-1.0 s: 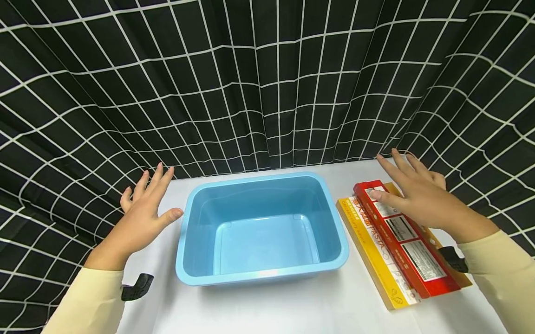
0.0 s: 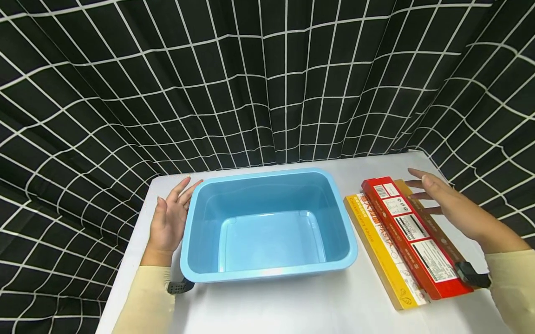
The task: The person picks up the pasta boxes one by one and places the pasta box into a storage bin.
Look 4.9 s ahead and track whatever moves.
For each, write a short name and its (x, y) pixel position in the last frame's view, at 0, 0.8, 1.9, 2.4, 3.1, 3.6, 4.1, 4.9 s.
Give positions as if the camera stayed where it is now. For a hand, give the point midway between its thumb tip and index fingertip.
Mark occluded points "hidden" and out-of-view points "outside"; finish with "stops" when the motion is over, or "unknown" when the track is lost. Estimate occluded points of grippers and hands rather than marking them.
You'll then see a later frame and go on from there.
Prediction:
red pasta box: (413, 237) (413, 234) (405, 235) (406, 231) (395, 219) (388, 206) (372, 199) (324, 194)
left hand: (182, 185) (204, 203) stops
right hand: (417, 176) (417, 202) (407, 221) (407, 215) (397, 200) (386, 184) (365, 174) (318, 170)

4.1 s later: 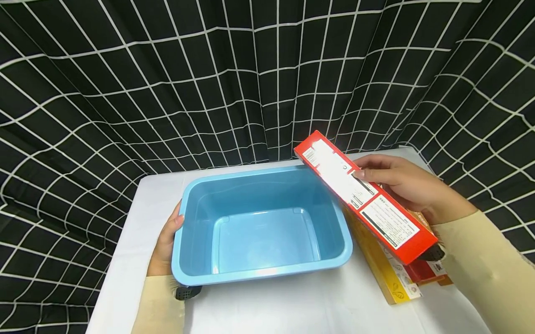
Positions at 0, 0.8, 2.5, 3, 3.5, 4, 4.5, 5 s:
red pasta box: (366, 197) (319, 192) (246, 192) (246, 207) (250, 213) (257, 237) stops
right hand: (358, 171) (312, 167) (241, 174) (239, 192) (245, 202) (248, 227) (251, 230) (251, 226)

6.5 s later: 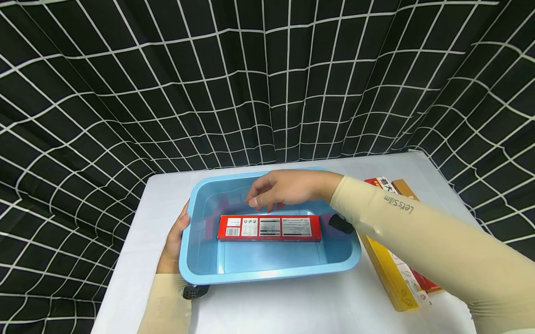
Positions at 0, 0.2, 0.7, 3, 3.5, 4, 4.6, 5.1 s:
right hand: (255, 206) (260, 201) (280, 185) (397, 178) (411, 181) (422, 187) (420, 206) (423, 207)

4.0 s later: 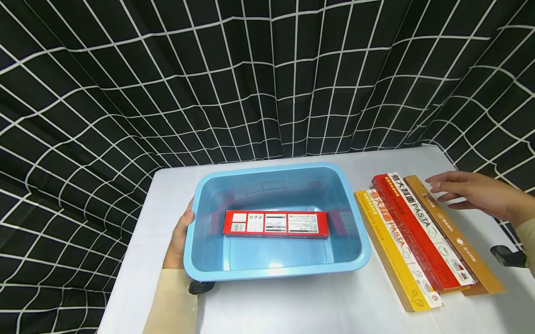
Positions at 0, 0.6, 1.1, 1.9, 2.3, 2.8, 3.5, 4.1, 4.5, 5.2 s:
brown pasta box: (450, 232) (449, 232) (450, 232) hidden hidden (456, 217) (446, 201) (437, 194) (429, 189) (418, 183)
right hand: (437, 185) (434, 204) (437, 206) unknown

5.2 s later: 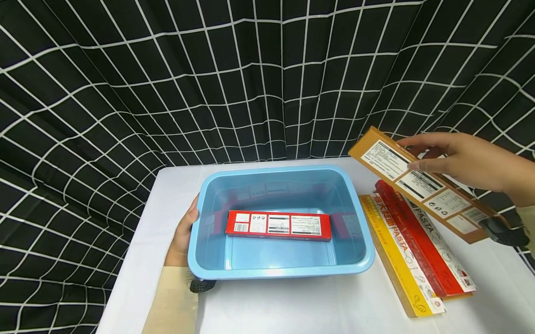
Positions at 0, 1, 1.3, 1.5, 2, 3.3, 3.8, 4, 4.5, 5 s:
brown pasta box: (425, 186) (390, 174) (376, 173) (367, 174) (349, 174) (295, 180) (279, 195) (279, 201) (273, 207) (271, 213)
right hand: (412, 156) (376, 144) (360, 145) (350, 147) (331, 147) (272, 162) (256, 177) (257, 184) (251, 190) (250, 199)

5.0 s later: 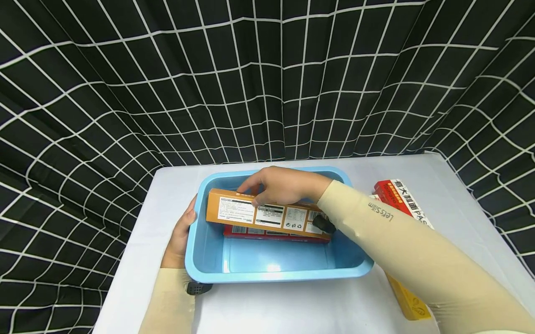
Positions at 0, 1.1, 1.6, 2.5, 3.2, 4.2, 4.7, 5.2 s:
brown pasta box: (270, 214) (273, 230) (276, 237) (281, 247) stops
right hand: (249, 200) (252, 219) (256, 227) (258, 226) (257, 226) (250, 205) (250, 186) (254, 177)

